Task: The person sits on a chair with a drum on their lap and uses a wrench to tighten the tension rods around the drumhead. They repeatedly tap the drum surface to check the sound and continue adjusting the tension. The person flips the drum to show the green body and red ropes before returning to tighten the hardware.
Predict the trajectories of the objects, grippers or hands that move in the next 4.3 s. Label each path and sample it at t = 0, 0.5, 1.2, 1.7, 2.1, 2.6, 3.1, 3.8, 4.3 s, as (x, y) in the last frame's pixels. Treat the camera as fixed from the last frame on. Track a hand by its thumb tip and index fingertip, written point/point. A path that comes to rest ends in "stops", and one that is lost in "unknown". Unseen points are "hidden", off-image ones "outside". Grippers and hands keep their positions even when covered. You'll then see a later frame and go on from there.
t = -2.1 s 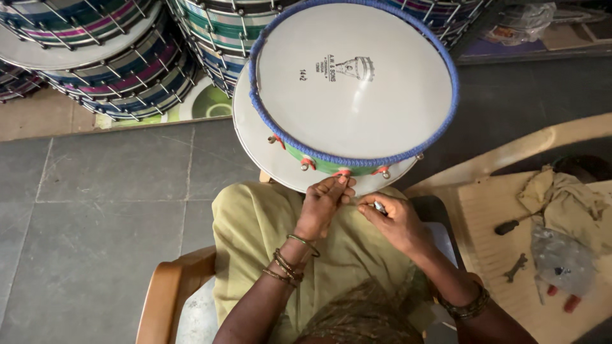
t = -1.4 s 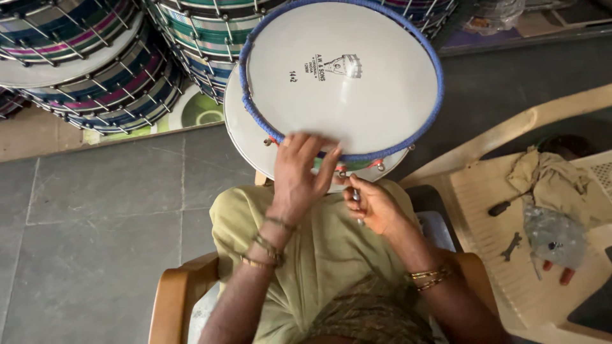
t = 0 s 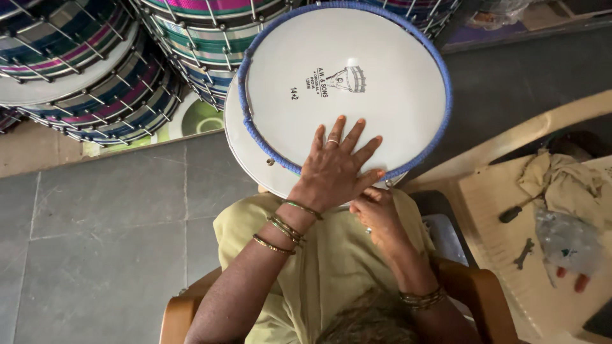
metal hook tension rod: (366, 226) (367, 223) (358, 234) (363, 233) (356, 224) (347, 214) (368, 184) (360, 191) (357, 193)
left hand: (383, 174)/(378, 139) (380, 174)/(377, 140) (381, 174)/(378, 138) (380, 177)/(379, 139) (380, 176)/(375, 140) (362, 149)/(366, 134) (367, 157)/(366, 152) (358, 189)/(364, 175) (365, 190)/(359, 178)
right hand: (349, 194)/(354, 204) (358, 193)/(358, 204) (352, 194)/(352, 204) (351, 195)/(350, 206) (358, 198)/(347, 200) (365, 213)/(354, 208) (370, 195)/(376, 192) (354, 203)/(358, 196) (353, 204)/(349, 197)

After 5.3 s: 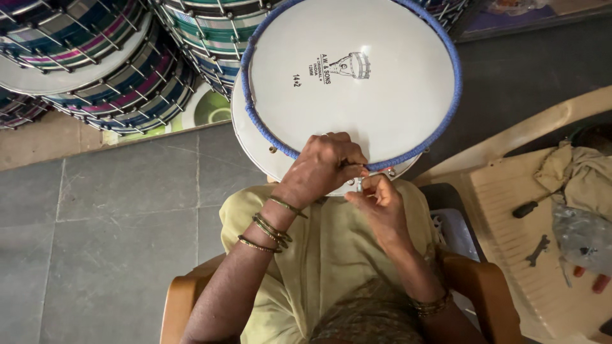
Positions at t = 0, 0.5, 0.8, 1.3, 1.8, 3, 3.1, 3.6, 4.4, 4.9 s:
right hand: (350, 196)/(357, 186) (355, 200)/(353, 193) (363, 197)/(354, 194) (355, 203)/(354, 195) (366, 197)/(355, 191) (374, 196)/(360, 190) (366, 201)/(356, 197) (366, 202)/(359, 195) (366, 206)/(354, 197) (361, 202)/(356, 198)

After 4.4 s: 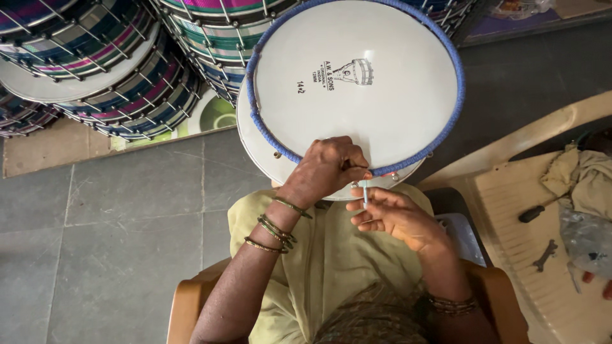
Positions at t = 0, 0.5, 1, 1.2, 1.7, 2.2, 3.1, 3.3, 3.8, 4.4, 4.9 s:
metal hook tension rod: (365, 193) (365, 190) (367, 192) (366, 191) (365, 191) (365, 193) (365, 192) (364, 192) (358, 181) (361, 190) (363, 196)
right hand: (371, 209)/(359, 200) (366, 205)/(361, 201) (368, 207)/(362, 202) (366, 208)/(361, 205) (365, 209)/(360, 203) (369, 208)/(359, 203) (362, 211)/(363, 207) (370, 207)/(365, 206) (370, 197)/(365, 199) (364, 194)/(361, 200) (360, 188)/(352, 187)

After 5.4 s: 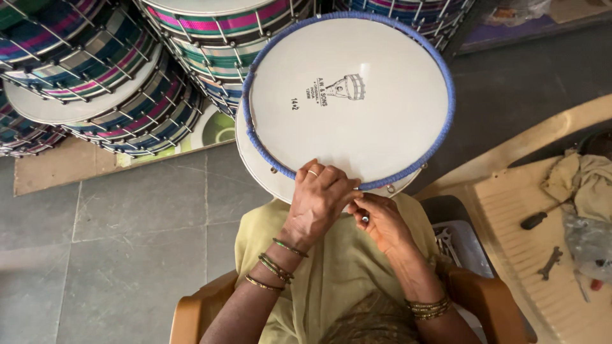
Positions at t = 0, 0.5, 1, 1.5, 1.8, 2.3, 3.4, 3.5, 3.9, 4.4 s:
drum with white head and blue rim: (348, 101) (349, 98) (350, 102) (349, 100) (353, 99) (355, 96) (359, 95) (359, 95) (362, 92) (364, 85)
metal hook tension rod: (362, 210) (365, 212) (354, 221) (354, 202) (350, 201) hidden (343, 191) (342, 191) hidden hidden
left hand: (358, 195)/(357, 179) (352, 207)/(362, 177) (348, 198)/(365, 179) (347, 197)/(359, 178) (352, 195)/(354, 181) (356, 189)/(355, 176) (353, 185)/(351, 176) (351, 186)/(350, 177) (366, 187)/(360, 174) (391, 175)/(380, 167)
right hand: (360, 197)/(354, 199) (363, 198)/(354, 201) (357, 223)/(351, 213) (360, 206)/(355, 199) (358, 202)/(353, 198) (358, 203)/(353, 197) (354, 199)/(349, 195) (353, 199)/(347, 195) (359, 198)/(354, 196) (375, 187)/(362, 182)

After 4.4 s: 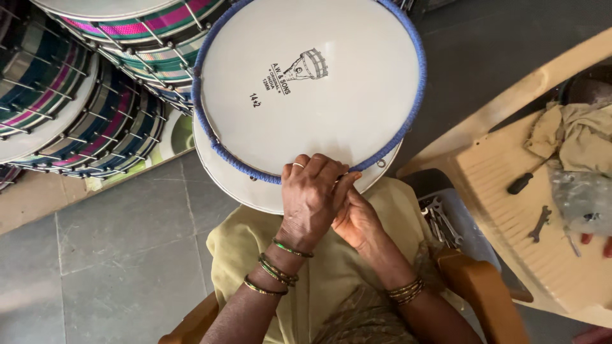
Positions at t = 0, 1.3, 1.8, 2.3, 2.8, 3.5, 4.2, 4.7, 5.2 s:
left hand: (356, 176)/(344, 169) (355, 178)/(343, 171) (352, 177)/(340, 173) (352, 179)/(340, 173) (351, 179)/(341, 171) (350, 180)/(345, 169) (349, 176)/(341, 167) (347, 177)/(340, 168) (338, 185)/(335, 178)
right hand: (350, 181)/(336, 178) (347, 178)/(338, 186) (341, 194)/(336, 191) (344, 187)/(338, 186) (349, 185)/(340, 179) (351, 184)/(341, 182) (349, 176)/(341, 189) (348, 180)/(338, 184) (330, 184)/(321, 190)

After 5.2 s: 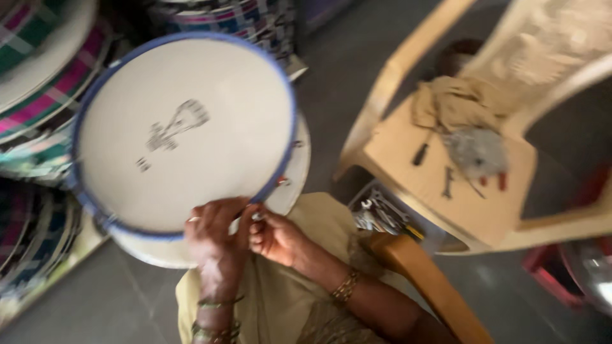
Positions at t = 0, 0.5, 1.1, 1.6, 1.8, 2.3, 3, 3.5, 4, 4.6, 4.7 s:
drum with white head and blue rim: (184, 136) (186, 143) (172, 150) (179, 149) (175, 146) (184, 135) (182, 120) (181, 120) (179, 126) stops
metal hook tension rod: (253, 217) (249, 217) (244, 216) (238, 213) (238, 212) (246, 203) (249, 191) (247, 193) (254, 194) (262, 195) (261, 196)
left hand: (252, 209)/(246, 204) (245, 209)/(238, 205) (235, 206)/(229, 201) (227, 202)/(229, 193) (221, 199)/(223, 190) (250, 211)/(237, 193) (252, 196)/(241, 186) (250, 194)/(243, 189) (255, 191)/(245, 188) stops
right hand: (262, 208)/(255, 217) (252, 211)/(245, 216) (254, 206)/(250, 209) (271, 222)/(268, 229) (266, 205)/(267, 204) (260, 193)/(248, 183) (262, 186)/(247, 176) (258, 195)/(260, 181) (284, 216)/(277, 212) (276, 191)/(274, 192) (274, 189)/(273, 193)

